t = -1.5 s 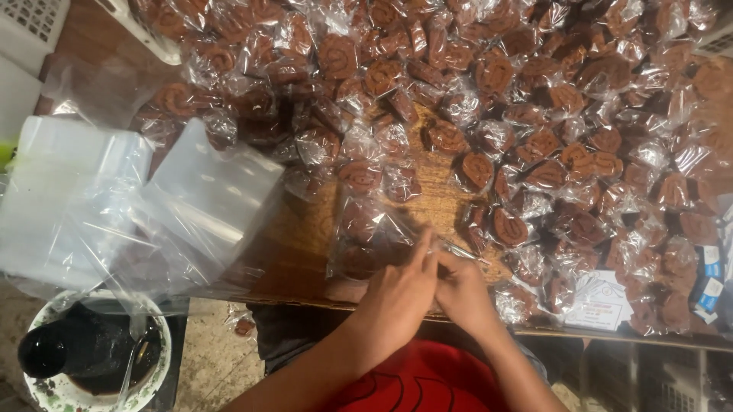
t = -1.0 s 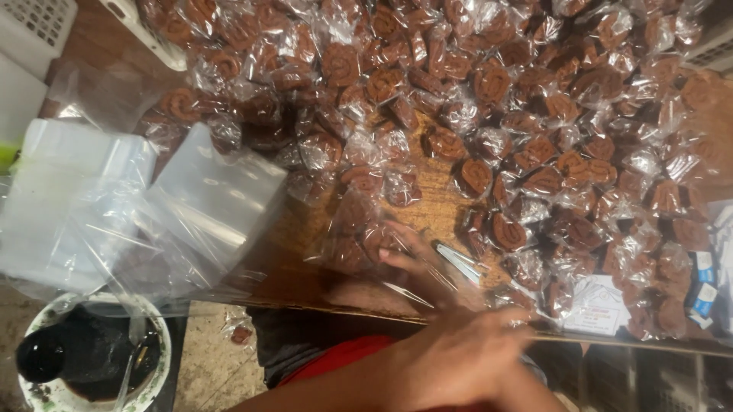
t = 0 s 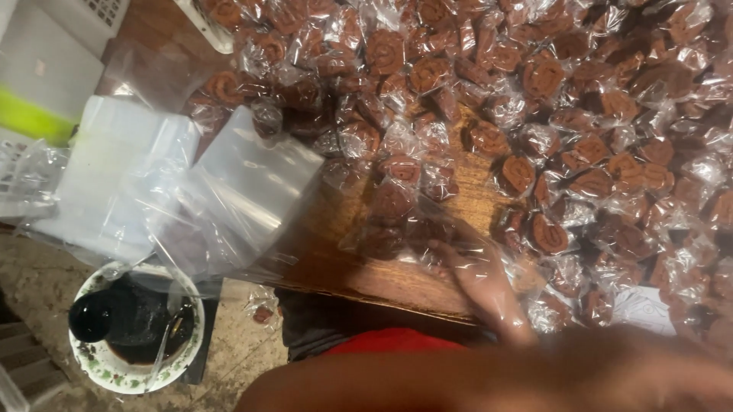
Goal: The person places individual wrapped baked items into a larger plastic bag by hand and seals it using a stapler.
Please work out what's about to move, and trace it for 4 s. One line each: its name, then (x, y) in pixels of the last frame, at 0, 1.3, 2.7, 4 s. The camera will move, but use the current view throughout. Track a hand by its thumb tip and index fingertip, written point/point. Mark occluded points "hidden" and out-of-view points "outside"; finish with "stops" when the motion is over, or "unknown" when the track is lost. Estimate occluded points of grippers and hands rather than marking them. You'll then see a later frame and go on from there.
left hand: (568, 290)/(580, 267) (421, 245)/(415, 201) (430, 269)/(425, 204) (437, 263)/(423, 204)
right hand: (425, 241)/(433, 216) (423, 273)/(437, 221) (411, 245)/(421, 237) (528, 156)/(518, 142)

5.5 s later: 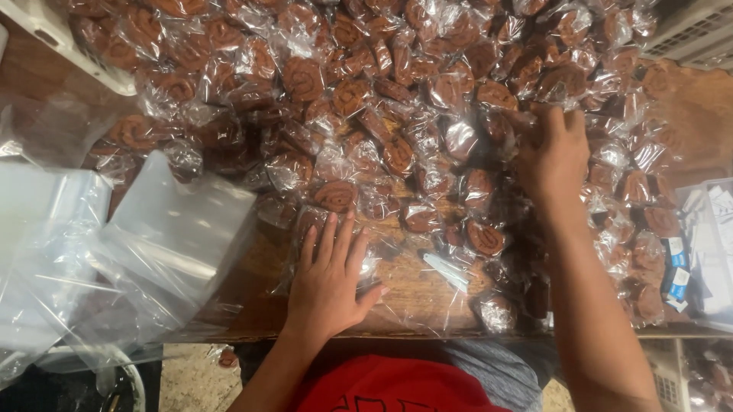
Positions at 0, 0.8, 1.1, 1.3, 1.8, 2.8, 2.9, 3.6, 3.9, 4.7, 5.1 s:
clear plastic bag of cake rolls: (366, 263) (359, 272) (348, 261) (346, 261) (348, 261) (352, 272) (349, 269) (359, 275) (356, 272) stops
wrapped chocolate roll slice: hidden (462, 137) (444, 192) (404, 236) (445, 221) (369, 287) (369, 280) (376, 290) (371, 290) hidden hidden
wrapped chocolate roll slice: hidden hidden (507, 131) (507, 131) (507, 131) (507, 131) (507, 131) (507, 131) (507, 131) (501, 127) (503, 84)
left hand: (384, 287)/(364, 232) (369, 289)/(356, 238) (445, 352)/(464, 318) (464, 342)/(441, 306) (382, 313)/(399, 282) (434, 360)/(468, 325) (410, 326)/(438, 313) (379, 291)/(357, 239) stops
right hand: (537, 130)/(537, 114) (438, 168)/(458, 134) (439, 221)/(440, 172) (383, 260)/(380, 229) (442, 243)/(464, 205) (376, 298)/(378, 269) (384, 292)/(379, 281) (375, 295)/(363, 272) (362, 285)/(377, 266) (480, 145)/(485, 135) (506, 77)/(510, 71)

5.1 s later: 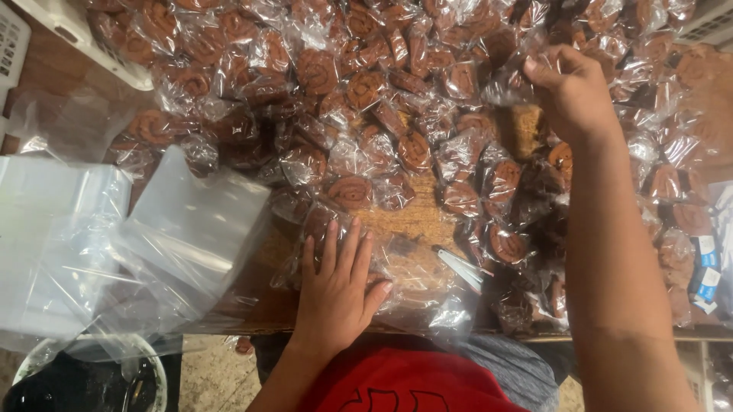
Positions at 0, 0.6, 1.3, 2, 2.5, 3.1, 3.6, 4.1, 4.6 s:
wrapped chocolate roll slice: hidden hidden hidden hidden hidden (371, 293) (372, 285) (373, 279) (374, 273)
wrapped chocolate roll slice: (525, 76) (472, 122) (464, 239) (483, 266) (443, 263) (540, 290) (447, 303) hidden hidden
left hand: (392, 286)/(370, 236) (393, 284)/(369, 234) (471, 275)/(465, 224) (424, 265)/(411, 243) (450, 275)/(427, 238) (458, 318)/(440, 305) (421, 317)/(447, 251) (433, 286)/(463, 243) (431, 236)/(435, 238)
right hand: (527, 67)/(531, 61) (473, 123)/(461, 122) (476, 214)/(472, 213) (474, 248)/(473, 233) (486, 273)/(454, 240) (530, 291)/(544, 266) (425, 320)/(423, 310) (433, 266)/(437, 265) (427, 252)/(419, 245)

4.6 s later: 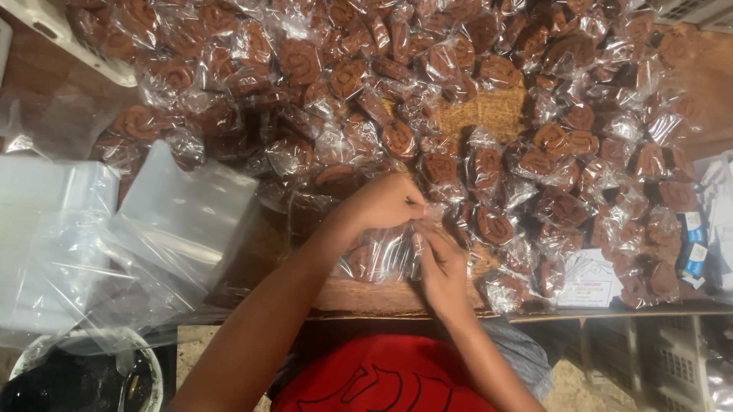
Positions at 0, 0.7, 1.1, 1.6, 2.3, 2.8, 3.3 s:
clear plastic bag of cake rolls: (361, 243) (360, 240) (362, 236) (382, 256) (376, 260) stops
wrapped chocolate roll slice: hidden (399, 248) hidden hidden (426, 258) (423, 267) hidden
left hand: (421, 220)/(425, 223) (388, 267)/(389, 214) (400, 269)/(390, 210) (421, 283)/(411, 223) (421, 282)/(407, 223) (404, 297)/(409, 231) (405, 298)/(401, 228)
right hand: (416, 236)/(409, 230) (414, 270)/(414, 242) (375, 229)/(367, 229) (430, 238)/(417, 222) (429, 265)/(440, 297) (417, 277)/(410, 283) (410, 250)/(402, 225)

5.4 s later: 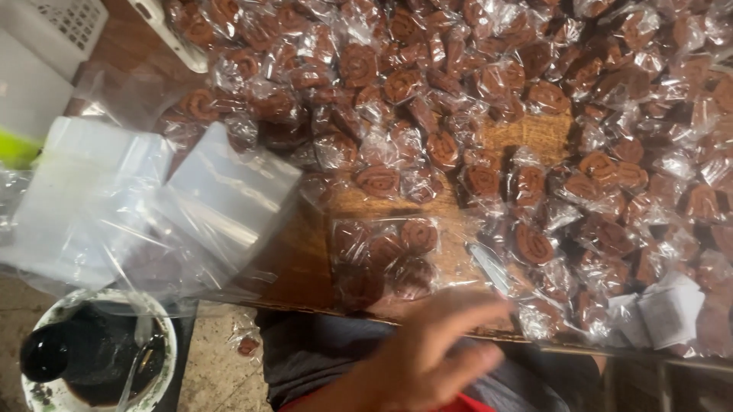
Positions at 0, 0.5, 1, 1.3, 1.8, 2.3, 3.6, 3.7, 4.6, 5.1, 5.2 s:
clear plastic bag of cake rolls: (389, 261) (392, 257) (395, 256) (396, 258) (391, 254) (391, 250) (443, 256) (446, 257) (448, 274) (439, 269) (440, 271)
white printed paper label: hidden (496, 254) (455, 256) (423, 257) (395, 255) (375, 251) (431, 296) (435, 297) (422, 303) stops
left hand: (497, 382)/(490, 319) (399, 302)/(408, 236) (413, 313)/(402, 226) (414, 317)/(395, 222) (351, 266)/(354, 197) (402, 277)/(391, 187) (436, 251)/(439, 239) (441, 258)/(446, 231) (452, 289)/(451, 245) (422, 235)/(444, 237) (426, 243)/(438, 242)

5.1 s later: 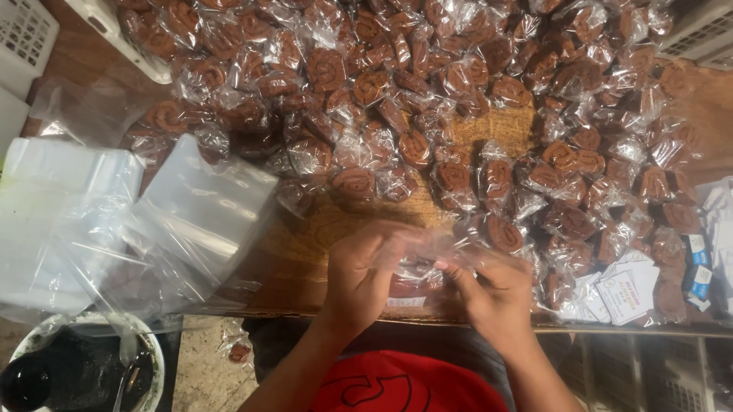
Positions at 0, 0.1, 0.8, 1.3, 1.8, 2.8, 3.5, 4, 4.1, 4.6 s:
clear plastic bag of cake rolls: (419, 269) (421, 270) (427, 271) (443, 288) (442, 305) (436, 298) (431, 277) (433, 263) (435, 261) (428, 262)
small metal stapler: hidden hidden hidden (465, 255) (465, 255) (465, 255) (465, 255) (479, 267) (479, 273) (473, 291)
white printed paper label: (405, 301) (406, 300) hidden hidden hidden (427, 325) hidden hidden hidden hidden
left hand: (401, 239)/(422, 238) (406, 245)/(417, 243) (403, 243)/(410, 265) (429, 306)/(430, 291) (421, 301)/(428, 298) (437, 285)/(436, 260) (414, 292)/(422, 275) (423, 275)/(418, 273) (423, 274)/(418, 270) (423, 266)/(425, 277)
right hand: (443, 267)/(442, 262) (456, 269)/(458, 260) (456, 277)/(455, 248) (429, 320)/(436, 327) (450, 315)/(452, 303) (464, 285)/(485, 275) (441, 296)/(443, 289) (475, 285)/(481, 257) (466, 284)/(473, 257) (438, 302)/(441, 273)

